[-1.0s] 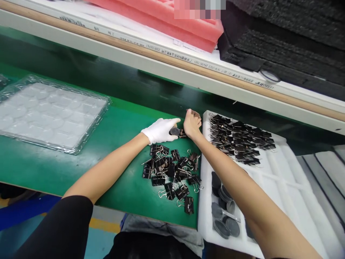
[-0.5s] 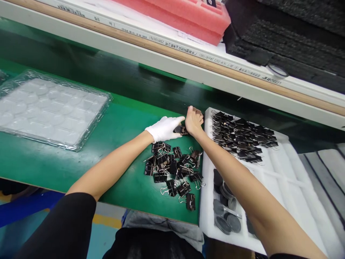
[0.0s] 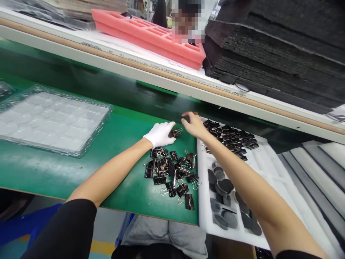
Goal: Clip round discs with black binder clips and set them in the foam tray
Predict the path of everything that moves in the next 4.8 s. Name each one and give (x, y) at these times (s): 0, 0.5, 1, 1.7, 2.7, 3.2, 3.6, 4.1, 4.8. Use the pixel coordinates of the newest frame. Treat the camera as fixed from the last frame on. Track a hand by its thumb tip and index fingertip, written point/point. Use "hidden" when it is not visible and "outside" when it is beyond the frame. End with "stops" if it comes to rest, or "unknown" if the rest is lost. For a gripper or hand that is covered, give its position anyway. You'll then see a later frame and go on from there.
black binder clip: (177, 132) (173, 131) (171, 131) (172, 130) (173, 130) (167, 126) (166, 127) (166, 129) (170, 132)
black binder clip: (190, 156) (191, 152) (187, 147) (187, 141) (180, 136) stops
black binder clip: hidden (184, 158) (182, 152) (186, 152) (191, 144) stops
left hand: (175, 139)/(175, 124) (172, 140)/(172, 125) (172, 136)/(171, 129) (172, 134)/(173, 127) (172, 134)/(173, 126) (167, 130)/(166, 125) (169, 133)/(169, 119) (168, 134)/(170, 126) (173, 138)/(174, 127)
right hand: (182, 121)/(180, 119) (187, 148)/(186, 150) (187, 142)/(186, 143) (192, 141)/(186, 143) (192, 137)/(192, 144) (183, 133)/(182, 131) (186, 122)/(182, 117) (180, 114)/(178, 116) (182, 114)/(180, 117)

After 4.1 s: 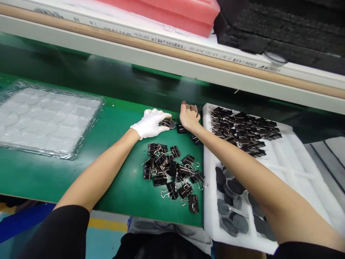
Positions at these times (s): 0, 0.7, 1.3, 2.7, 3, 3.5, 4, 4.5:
dark round disc: (172, 124) (177, 128) (177, 128) (323, 134) (281, 136) (278, 136) (272, 137) (272, 137)
black binder clip: (167, 122) (172, 125) (172, 126) (317, 134) (278, 136) (274, 135) (268, 137) (268, 137)
black binder clip: (182, 129) (182, 128) (182, 129) (333, 135) (286, 137) (282, 137) (277, 138) (277, 138)
left hand: (169, 128)/(171, 118) (175, 133)/(176, 119) (174, 132)/(176, 118) (172, 109)/(172, 110) (175, 109)/(173, 111) (173, 109)/(170, 111) stops
right hand: (182, 103)/(181, 105) (186, 103)/(184, 106) (186, 103)/(184, 106) (319, 137)/(311, 130) (282, 138)/(279, 133) (282, 137)/(279, 133) (276, 142)/(282, 135) (276, 143)/(282, 135)

